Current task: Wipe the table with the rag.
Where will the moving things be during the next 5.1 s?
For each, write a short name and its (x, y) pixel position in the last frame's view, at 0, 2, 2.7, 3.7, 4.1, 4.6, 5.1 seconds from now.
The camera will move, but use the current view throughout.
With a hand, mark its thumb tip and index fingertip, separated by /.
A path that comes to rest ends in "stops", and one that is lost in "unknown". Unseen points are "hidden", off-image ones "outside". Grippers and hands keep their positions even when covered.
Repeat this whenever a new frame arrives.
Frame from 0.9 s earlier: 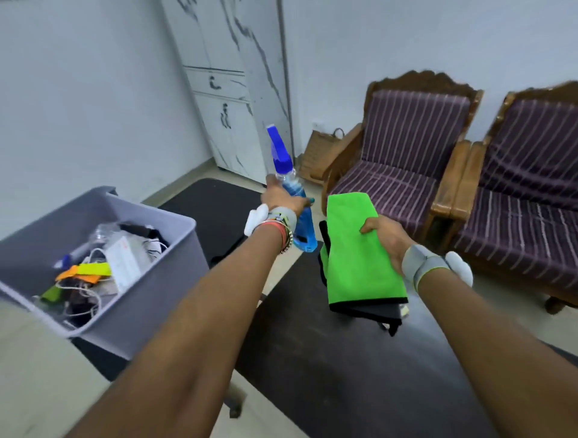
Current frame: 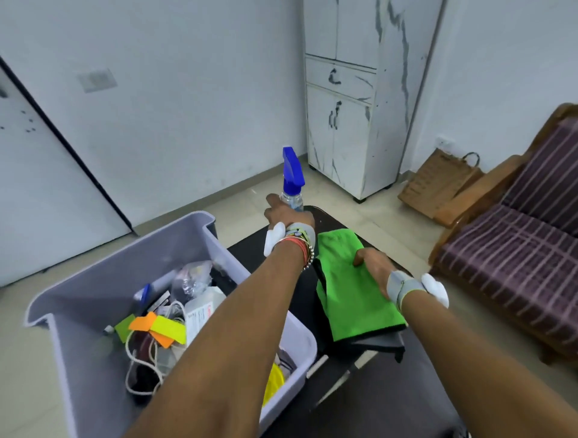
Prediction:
blue spray bottle: (293, 199) (310, 302) hidden hidden hidden hidden hidden
green rag with black trim: (356, 287) (362, 321) hidden hidden hidden hidden hidden
left hand: (299, 213)/(281, 202) outside/(533, 425) outside/(494, 435) outside/(492, 423) outside outside outside
right hand: (355, 263)/(355, 265) outside outside outside outside outside outside

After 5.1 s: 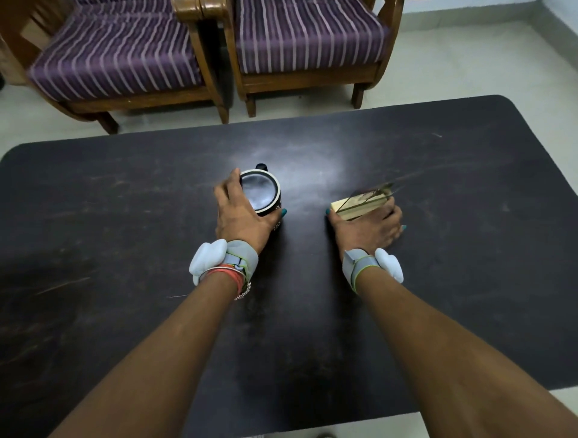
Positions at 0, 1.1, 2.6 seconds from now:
black mug with white rim: (259, 193) (269, 183) (278, 193)
acrylic tree plaque with wooden base: (361, 201) (362, 193) (350, 194)
left hand: (283, 208)/(237, 167) (288, 201)/(248, 158) (304, 213)/(251, 164)
right hand: (331, 206)/(394, 199) (333, 197)/(411, 180) (314, 210)/(391, 195)

